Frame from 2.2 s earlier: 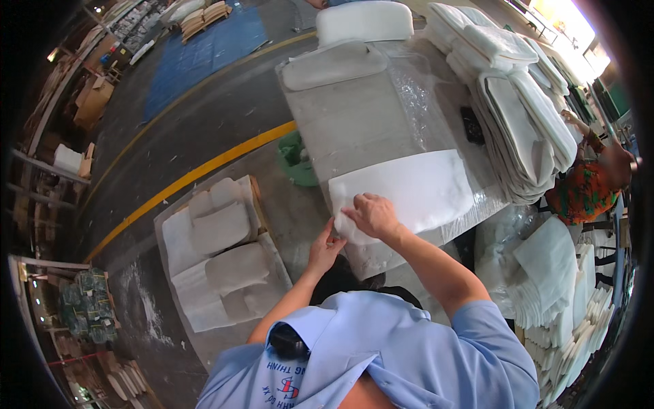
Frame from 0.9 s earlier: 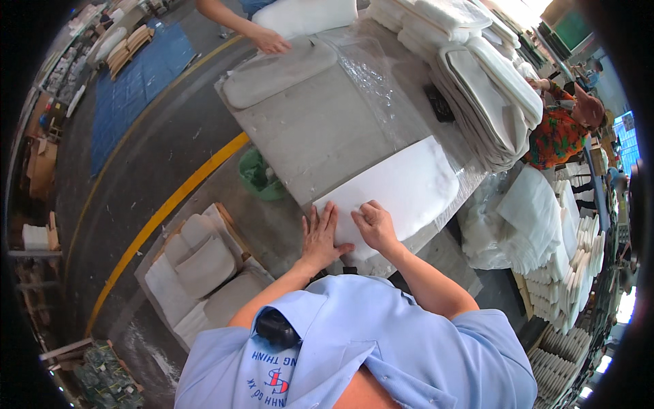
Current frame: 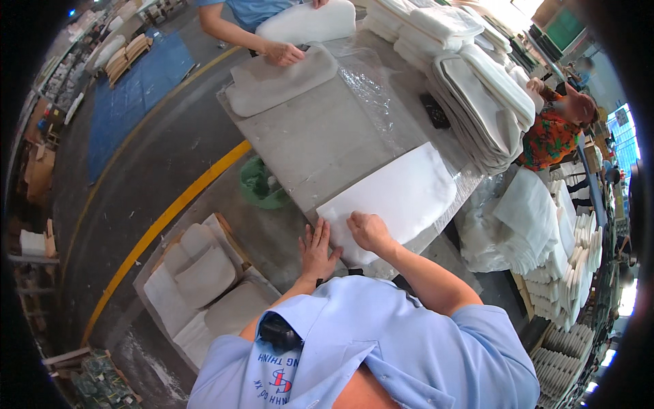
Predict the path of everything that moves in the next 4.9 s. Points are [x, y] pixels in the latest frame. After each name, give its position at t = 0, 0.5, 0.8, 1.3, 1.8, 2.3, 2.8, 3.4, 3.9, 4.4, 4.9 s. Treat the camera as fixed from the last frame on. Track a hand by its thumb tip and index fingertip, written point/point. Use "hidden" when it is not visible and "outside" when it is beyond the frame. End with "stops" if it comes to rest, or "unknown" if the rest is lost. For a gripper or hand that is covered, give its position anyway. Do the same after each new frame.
white padded cushion insert: [390, 201] [390, 201] [390, 201] [390, 201] [390, 201] [390, 201] [391, 198] [390, 198] [373, 167] [389, 178] [384, 177]
right hand: [345, 222]/[352, 222] [354, 208]/[358, 213] [335, 229]/[343, 225] [335, 222]/[339, 215] [340, 206]/[348, 204] [425, 223]/[431, 226] [442, 185]/[442, 184] [410, 143]/[401, 141] [421, 182]/[418, 183] [417, 225]/[417, 215] [393, 234]/[395, 229]

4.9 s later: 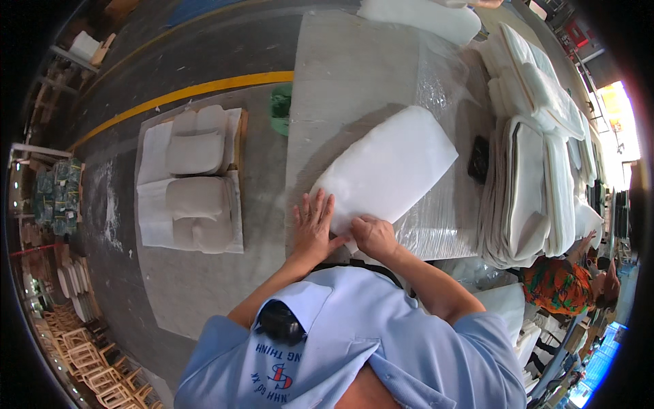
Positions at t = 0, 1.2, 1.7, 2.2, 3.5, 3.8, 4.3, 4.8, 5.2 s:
left hand: [346, 238]/[331, 194] [330, 212]/[309, 176] [336, 213]/[319, 176] [337, 214]/[325, 177] [337, 213]/[320, 173] [336, 212]/[320, 172] [334, 213]/[318, 173] [336, 214]/[326, 173] [354, 205]/[353, 172]
right hand: [350, 229]/[356, 227] [345, 187]/[350, 180] [366, 175]/[370, 164] [381, 172]/[386, 168] [369, 189]/[369, 180] [360, 196]/[357, 185] [364, 192]/[361, 184] [379, 166]/[383, 158] [377, 153]/[376, 145]

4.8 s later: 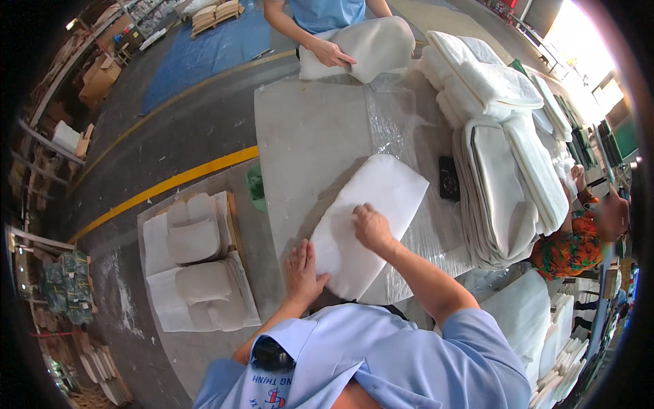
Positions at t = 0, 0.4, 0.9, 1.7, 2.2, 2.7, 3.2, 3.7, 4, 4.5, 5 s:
white padded cushion insert: [366, 225] [366, 225] [372, 225] [372, 244] stops
small wad of white fiber: hidden hidden [422, 235] [382, 192] hidden hidden hidden [327, 261] [307, 258] [296, 262] [271, 263]
left hand: [329, 275]/[310, 242] [342, 264]/[332, 235] [358, 216]/[354, 189] [361, 288]/[364, 284] [315, 255]/[319, 251] [344, 235]/[368, 240] [351, 260]/[364, 252] [327, 258]/[333, 241] [303, 252]/[307, 236] [292, 274]/[298, 261] [273, 265]/[277, 253]
right hand: [355, 222]/[356, 213] [350, 211]/[347, 204] [413, 229]/[419, 229] [376, 195]/[377, 189] [338, 229]/[338, 220] [352, 251]/[360, 240] [348, 267]/[353, 253] [350, 239]/[358, 213] [342, 237]/[352, 215] stops

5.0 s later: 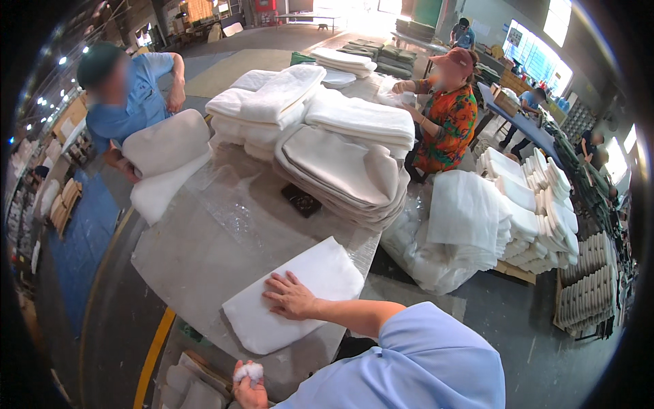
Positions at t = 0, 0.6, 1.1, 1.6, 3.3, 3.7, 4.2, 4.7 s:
small wad of white fiber: [248, 372] [189, 366] [187, 326] hidden hidden hidden hidden hidden
left hand: [251, 372]/[245, 362] [187, 366]/[180, 358] [190, 322]/[184, 318] [217, 328]/[217, 319] [274, 368]/[273, 361] [260, 352]/[258, 345] [253, 339]/[234, 333] [244, 332]/[230, 332]
right hand: [272, 311]/[264, 294] [266, 298]/[264, 282] [271, 302]/[267, 285] [272, 312]/[267, 293] [322, 343]/[321, 340] [362, 308]/[362, 303] [315, 276]/[326, 248] [311, 304]/[305, 274]

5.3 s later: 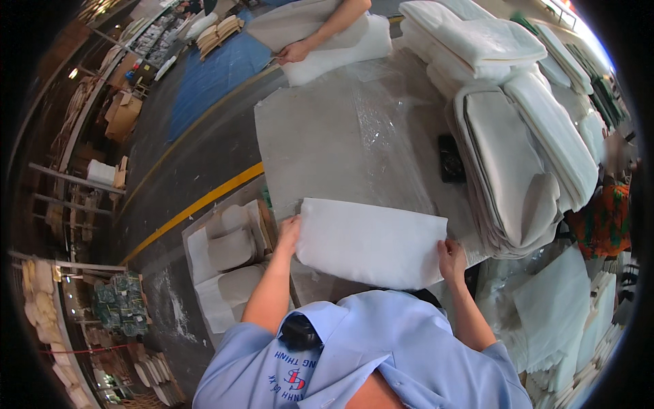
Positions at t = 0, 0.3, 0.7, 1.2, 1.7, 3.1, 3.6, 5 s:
white padded cushion insert: [371, 242] [370, 227] [363, 243] [354, 251] [354, 251] [368, 248] [360, 257] [360, 268]
left hand: [300, 212]/[304, 216] [274, 208]/[281, 205] [277, 239]/[288, 234] [324, 305]/[336, 307] [313, 407]/outside [283, 236]/[287, 239] [257, 251]/[278, 248] [358, 286]/[361, 253]
right hand: [441, 240]/[443, 244] [458, 223]/[444, 231] [466, 228]/[445, 231] [443, 219]/[438, 217] [448, 248]/[444, 249] [432, 241]/[453, 220] [429, 264]/[442, 239] [473, 170]/[478, 160]

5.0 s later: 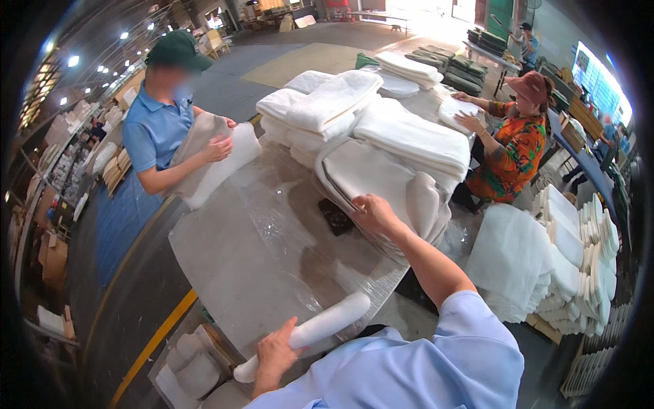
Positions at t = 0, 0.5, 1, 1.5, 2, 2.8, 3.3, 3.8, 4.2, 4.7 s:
gray fabric cushion cover: [386, 189] [392, 179] [281, 187] [274, 253] [282, 258] [273, 275] [260, 280] [271, 278] stops
left hand: [310, 346]/[297, 320] [304, 342]/[297, 325] [313, 344]/[301, 316] [244, 276]/[232, 266] [257, 256]/[259, 253] [230, 288]/[257, 264] [208, 288]/[230, 263] [212, 289]/[235, 268] [217, 295]/[238, 272] [214, 300]/[237, 276]
right hand: [354, 212]/[356, 202] [356, 176]/[359, 178] [318, 171]/[313, 169] [297, 228]/[291, 232] [318, 228]/[300, 229] [285, 227]/[279, 232] [396, 388]/[369, 405] [395, 394]/[380, 379] [398, 339]/[401, 339] [406, 353]/[398, 357]

